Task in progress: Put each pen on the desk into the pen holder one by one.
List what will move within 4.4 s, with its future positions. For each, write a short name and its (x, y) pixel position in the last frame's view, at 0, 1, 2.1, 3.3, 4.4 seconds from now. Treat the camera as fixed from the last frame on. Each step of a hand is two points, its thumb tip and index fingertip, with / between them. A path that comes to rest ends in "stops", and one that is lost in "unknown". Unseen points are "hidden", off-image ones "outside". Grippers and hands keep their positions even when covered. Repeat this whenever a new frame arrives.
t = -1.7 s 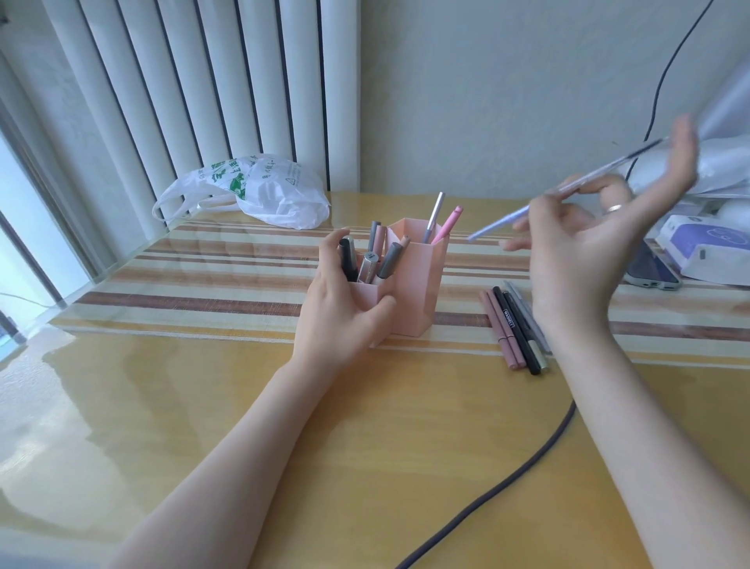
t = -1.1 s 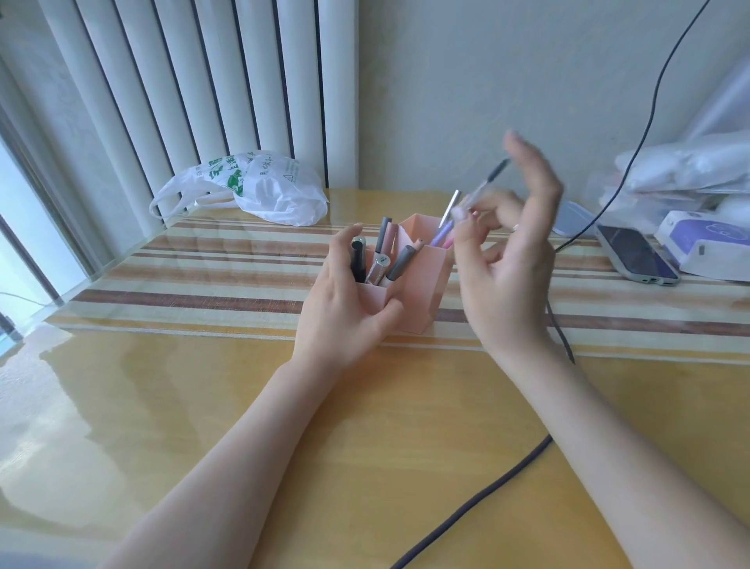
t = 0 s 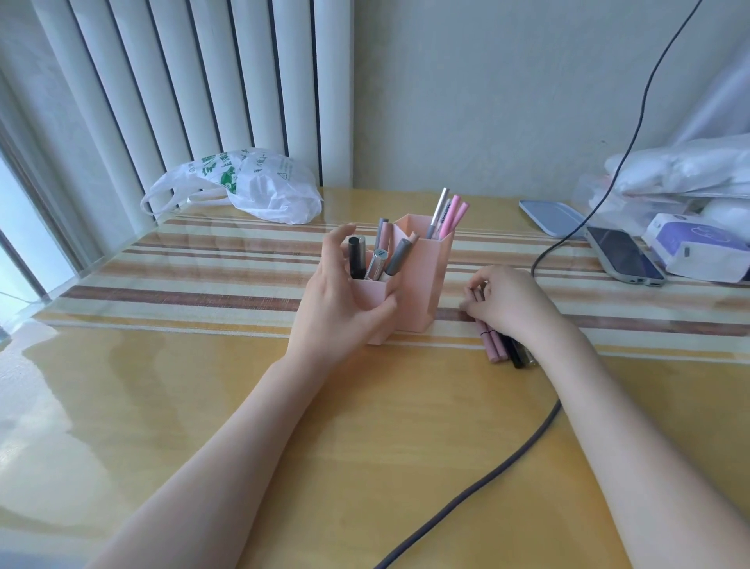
pink pen holder: (408, 282) (388, 274) (385, 274) (387, 271) (390, 286)
mauve pen: (497, 336) (459, 229) (396, 244) (399, 256) hidden
mauve pen: (487, 338) (487, 338) (487, 338) (482, 226) (386, 257)
left hand: (397, 291)/(358, 227) (380, 279)/(348, 225) (398, 286)/(365, 236) (393, 284)/(356, 261) (404, 287)/(374, 256)
right hand: (467, 301)/(466, 292) (447, 261)/(441, 241) (402, 241)/(387, 205) (477, 210)/(460, 222) (395, 241)/(381, 212)

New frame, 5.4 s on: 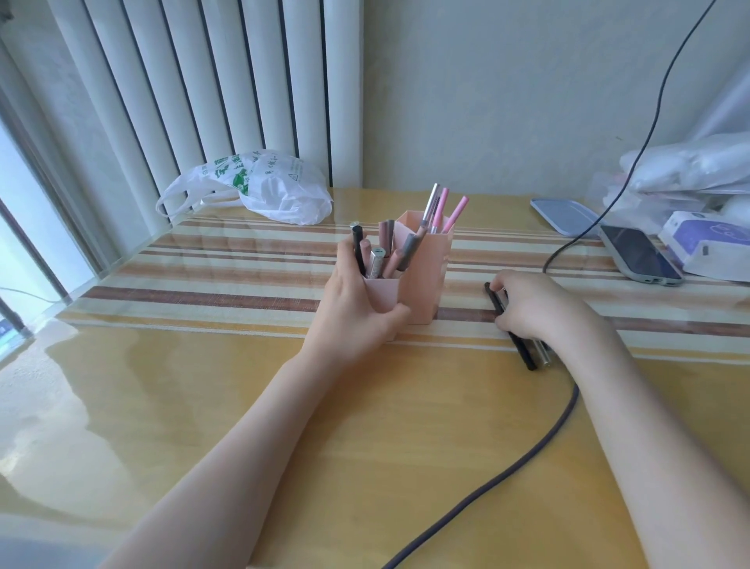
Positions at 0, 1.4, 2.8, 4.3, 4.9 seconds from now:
pink pen holder: (412, 276) (422, 274) (429, 281) (417, 282) (423, 281)
black pen: (511, 327) (524, 182) (465, 219) stops
black pen with gold cap: (538, 347) hidden (520, 329) (424, 247) (425, 256)
left hand: (400, 302)/(372, 256) (412, 301)/(376, 245) (423, 304)/(381, 243) (422, 298)/(369, 233) (423, 301)/(371, 233)
right hand: (508, 317)/(495, 292) (511, 194)/(588, 129) (508, 307)/(498, 288) (442, 220)/(449, 191) (536, 274)/(520, 257)

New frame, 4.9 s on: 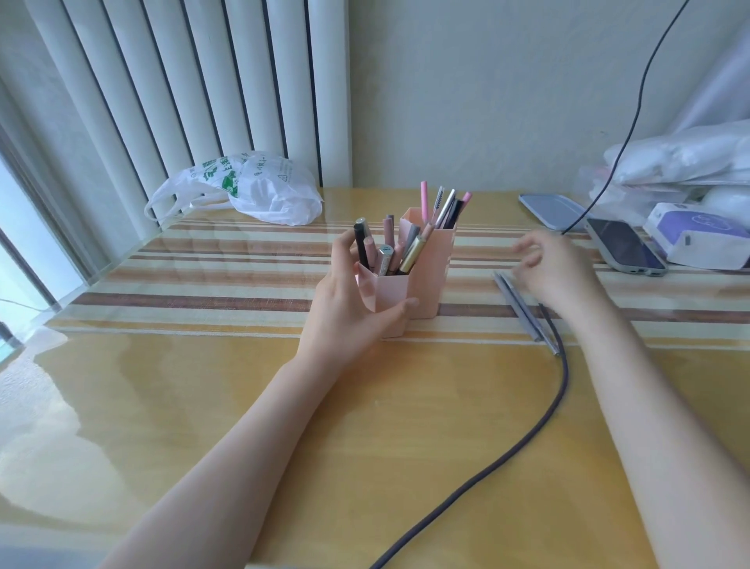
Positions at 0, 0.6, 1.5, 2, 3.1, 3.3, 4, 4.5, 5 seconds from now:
pink pen holder: (414, 277) (414, 277) (406, 284) (413, 280) (412, 279) (410, 276) (399, 280) (401, 286) (415, 282)
gray pen: (517, 307) (490, 267) (420, 228) (392, 259) stops
slim gray pen with silver ends: (532, 316) (532, 316) (532, 316) (532, 316) (501, 191) (508, 167) (441, 208) (421, 217) (413, 238)
right hand: (525, 268)/(509, 252) (484, 259)/(508, 200) (422, 224)/(445, 185) (499, 213)/(504, 184) (488, 202)/(470, 222) (478, 186)/(491, 159) (407, 245)/(487, 139) (407, 253)/(435, 162) (465, 209)/(467, 160)

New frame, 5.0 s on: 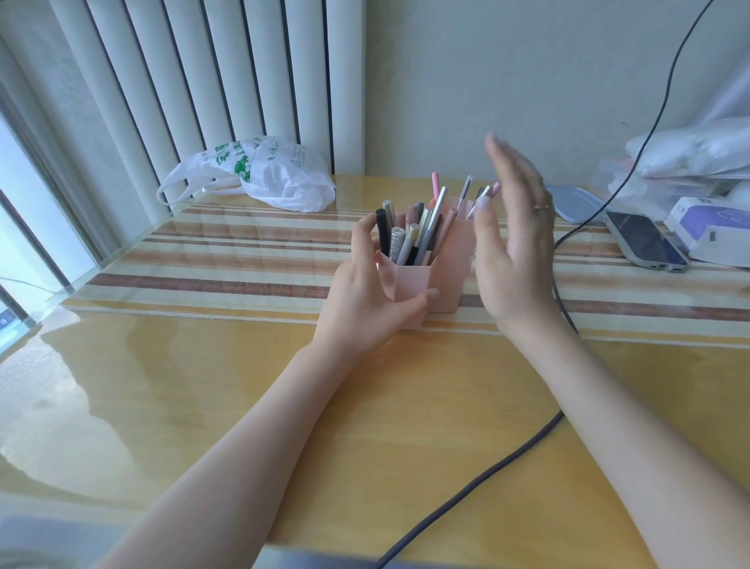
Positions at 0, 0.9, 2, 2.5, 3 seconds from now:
slim gray pen with silver ends: (431, 225) (437, 229) (623, 144) (475, 197) (480, 208)
right hand: (487, 196)/(492, 145) (454, 204)/(452, 173) outside (485, 180)/(478, 193) (492, 185)/(486, 176)

